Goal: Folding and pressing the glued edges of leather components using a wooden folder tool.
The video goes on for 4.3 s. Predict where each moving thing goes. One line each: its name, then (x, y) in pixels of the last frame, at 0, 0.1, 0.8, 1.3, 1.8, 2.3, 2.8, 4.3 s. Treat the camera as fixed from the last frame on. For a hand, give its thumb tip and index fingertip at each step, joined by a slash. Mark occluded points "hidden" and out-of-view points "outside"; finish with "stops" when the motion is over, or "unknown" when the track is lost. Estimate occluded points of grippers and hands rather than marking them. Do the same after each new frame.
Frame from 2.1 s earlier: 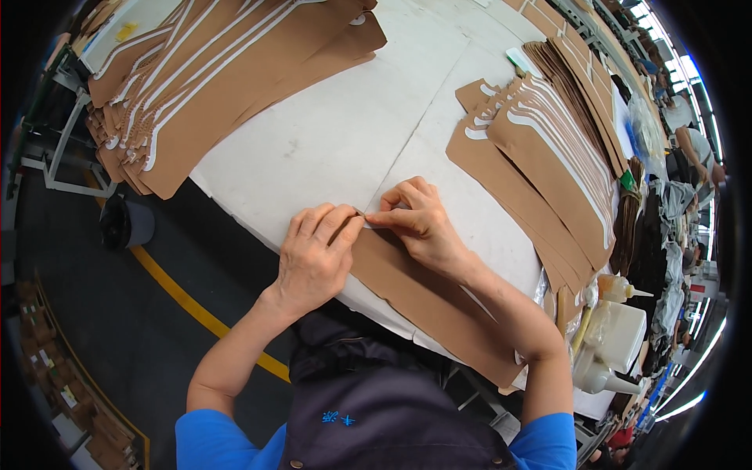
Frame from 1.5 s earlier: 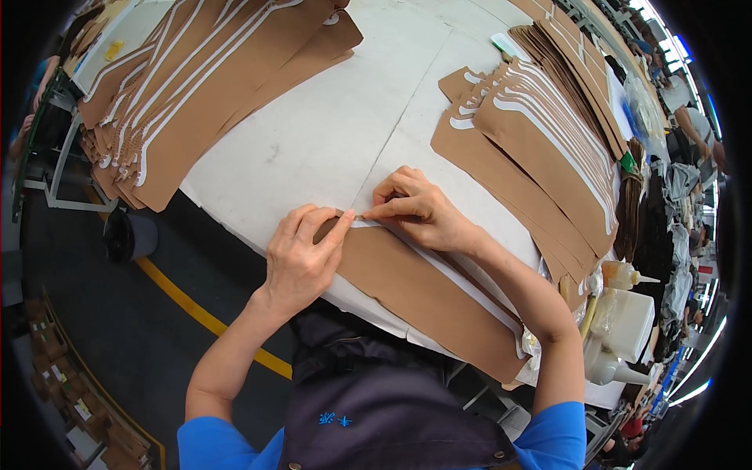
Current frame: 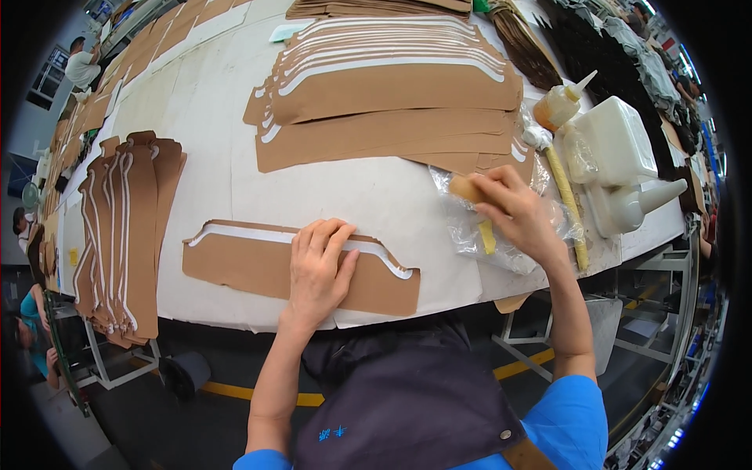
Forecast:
brown leather strip with white tape: (301, 266) (301, 268) (295, 274) (293, 274) (295, 275) (296, 275) (296, 275) (286, 276)
wooden folder tool: (488, 197) (454, 225) (445, 246) (446, 247) (441, 237) (432, 221) (416, 209) (324, 190)
left hand: (348, 251)/(346, 228) (350, 255)/(349, 233) (380, 290)/(382, 265) (385, 296)/(384, 269) (387, 296)/(382, 268) (385, 298)/(379, 269) (384, 299)/(373, 270) (315, 280)/(297, 255)
right hand: (478, 213)/(475, 185) (448, 240)/(432, 219) (439, 277)/(410, 259) (438, 284)/(411, 262) (432, 277)/(411, 258) (421, 269)/(413, 258) (408, 261)/(403, 254) (335, 237)/(323, 236)

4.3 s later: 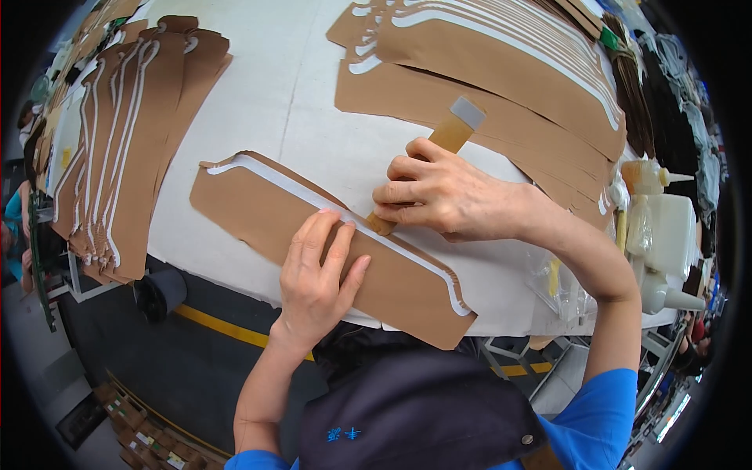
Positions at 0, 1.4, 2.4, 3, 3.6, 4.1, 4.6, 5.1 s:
brown leather strip with white tape: (329, 249) (318, 271) (317, 271) (333, 281) (354, 289) (356, 283) (147, 143) (137, 145)
wooden folder tool: (425, 167) (336, 145) (300, 126) (239, 132) (334, 267) (586, 259) hidden hidden
left hand: (362, 261)/(354, 228) (323, 253)/(287, 213) (317, 251)/(285, 214) (296, 239)/(277, 217) (286, 227)/(269, 202) (300, 235)/(290, 217) (107, 202)/(107, 201) (392, 115)/(396, 99)
right hand: (408, 222)/(394, 216) (338, 187)/(305, 191) (308, 175)/(291, 184) (240, 164)/(228, 143) (327, 281)/(311, 269) (577, 274)/(583, 253) (535, 189)/(544, 175) (429, 85)/(430, 71)

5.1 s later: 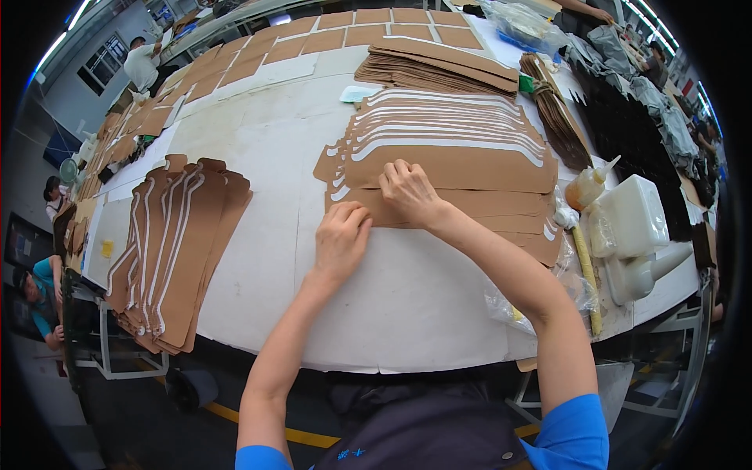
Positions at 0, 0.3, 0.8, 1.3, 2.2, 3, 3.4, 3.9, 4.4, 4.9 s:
brown leather strip with white tape: (452, 166) (452, 168) (552, 151) (582, 181) (402, 333) (356, 321) (360, 321) stops
left hand: (366, 223)/(367, 212) (372, 207)/(371, 201) (398, 185)/(393, 168) (408, 187)/(401, 156) (341, 289)/(354, 290) (436, 319)/(440, 310) (438, 318)/(442, 314) (440, 318)/(444, 320) (432, 315)/(444, 315) (420, 334)/(431, 317)
right hand: (393, 193)/(391, 183) (390, 194)/(393, 188) (638, 160)/(633, 151) (696, 194)/(690, 179) (347, 355)/(340, 342) (453, 326)/(454, 316) (460, 329)/(461, 324) (458, 330)/(455, 324) (459, 348)/(455, 336) (458, 336)/(447, 312)

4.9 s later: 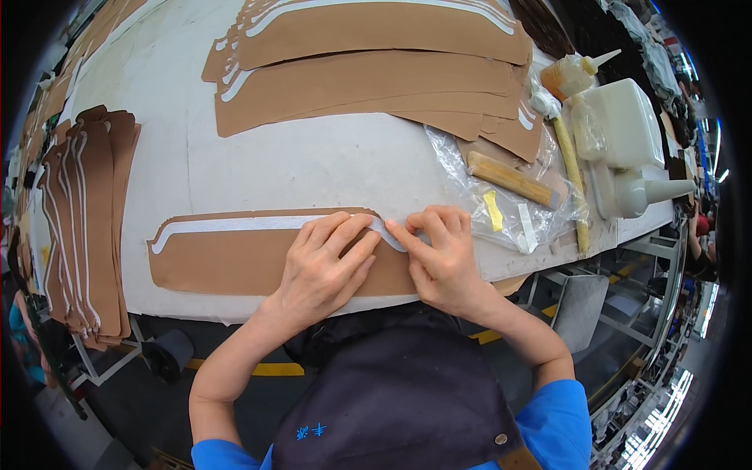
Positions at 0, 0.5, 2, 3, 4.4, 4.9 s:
wooden folder tool: (511, 180) (511, 180) hidden hidden (503, 177) (431, 210)
brown leather strip with white tape: (284, 253) (290, 251) (321, 262) (324, 254) (257, 239) (257, 249)
left hand: (363, 258)/(374, 235) (285, 240)/(283, 217) (239, 262)/(224, 250) (233, 264)/(224, 243) (299, 225)/(294, 205) (347, 267)/(339, 240)
right hand: (414, 256)/(395, 226) (459, 241)/(443, 214) (249, 233)/(243, 233) (267, 217)/(244, 231) (497, 191)/(499, 162) (411, 237)/(377, 223)

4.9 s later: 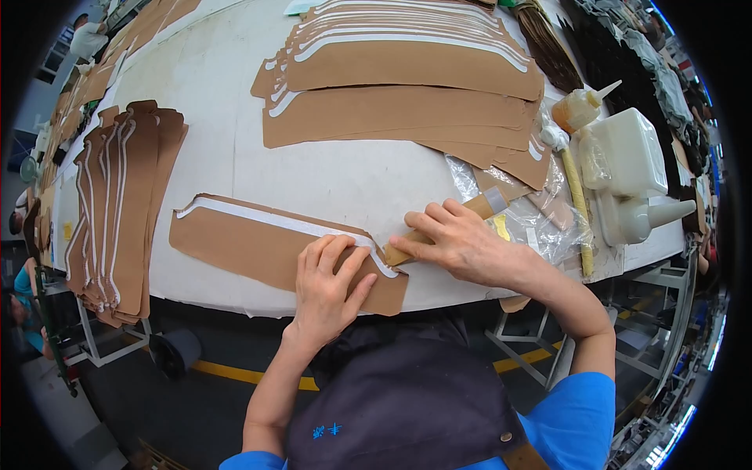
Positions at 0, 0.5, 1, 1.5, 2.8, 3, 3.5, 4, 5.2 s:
wooden folder tool: (447, 227) (442, 235) (438, 222) (432, 218) (375, 189) (364, 185) (323, 175) (286, 162) (288, 172)
brown leather strip with white tape: (289, 250) (284, 256) (284, 257) (284, 259) (283, 264) (283, 262) (274, 264) (268, 262) (287, 280)
left hand: (368, 275)/(363, 249) (374, 288)/(372, 257) (376, 292)/(370, 258) (379, 297)/(371, 264) (337, 279)/(325, 253) (327, 273)/(316, 249) (293, 259)/(283, 239) (269, 245)/(242, 219) (288, 259)/(245, 233)
right hand: (428, 252)/(399, 236) (421, 267)/(395, 249) (416, 262)/(389, 244) (413, 262)/(389, 246) (368, 241)/(352, 237) (358, 234)/(343, 234) (325, 216)/(306, 222) (290, 198)/(268, 208) (285, 211)/(264, 214)

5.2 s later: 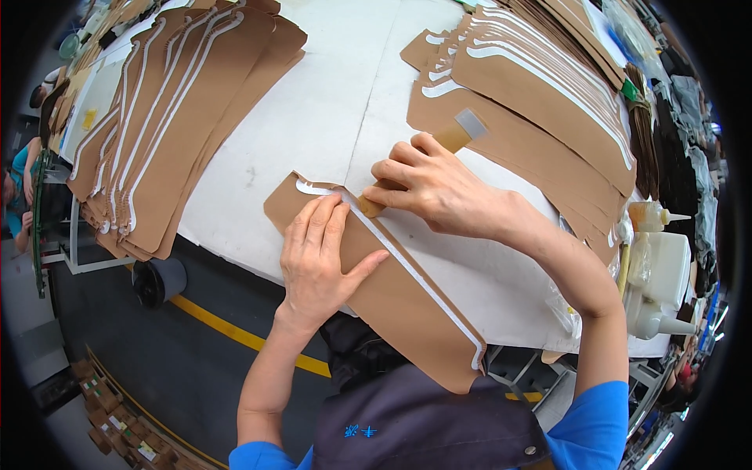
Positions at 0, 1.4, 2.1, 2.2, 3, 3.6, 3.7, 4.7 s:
wooden folder tool: (422, 163) (381, 120) (359, 215) (380, 244) (582, 269) hidden hidden (590, 287)
brown leather strip with white tape: (378, 277) (376, 281) (390, 303) (389, 303) (393, 302) (172, 120) stops
brown leather strip with white tape: (552, 106) (552, 106) (552, 106) (552, 106) (552, 106) (552, 106) (552, 106) (555, 122)
left hand: (380, 253)/(345, 208) (366, 246)/(343, 210) (334, 222)/(324, 202) (333, 221)/(323, 201) (331, 234)/(328, 220) (164, 135)/(155, 127) (194, 128)/(187, 118) (472, 103)/(475, 92)
right hand: (399, 201)/(376, 196) (350, 153)/(328, 151) (328, 183)/(308, 194) (354, 224)/(337, 228) (576, 285)/(586, 268) (554, 207)/(562, 190) (547, 190)/(552, 175) (487, 88)/(492, 85)

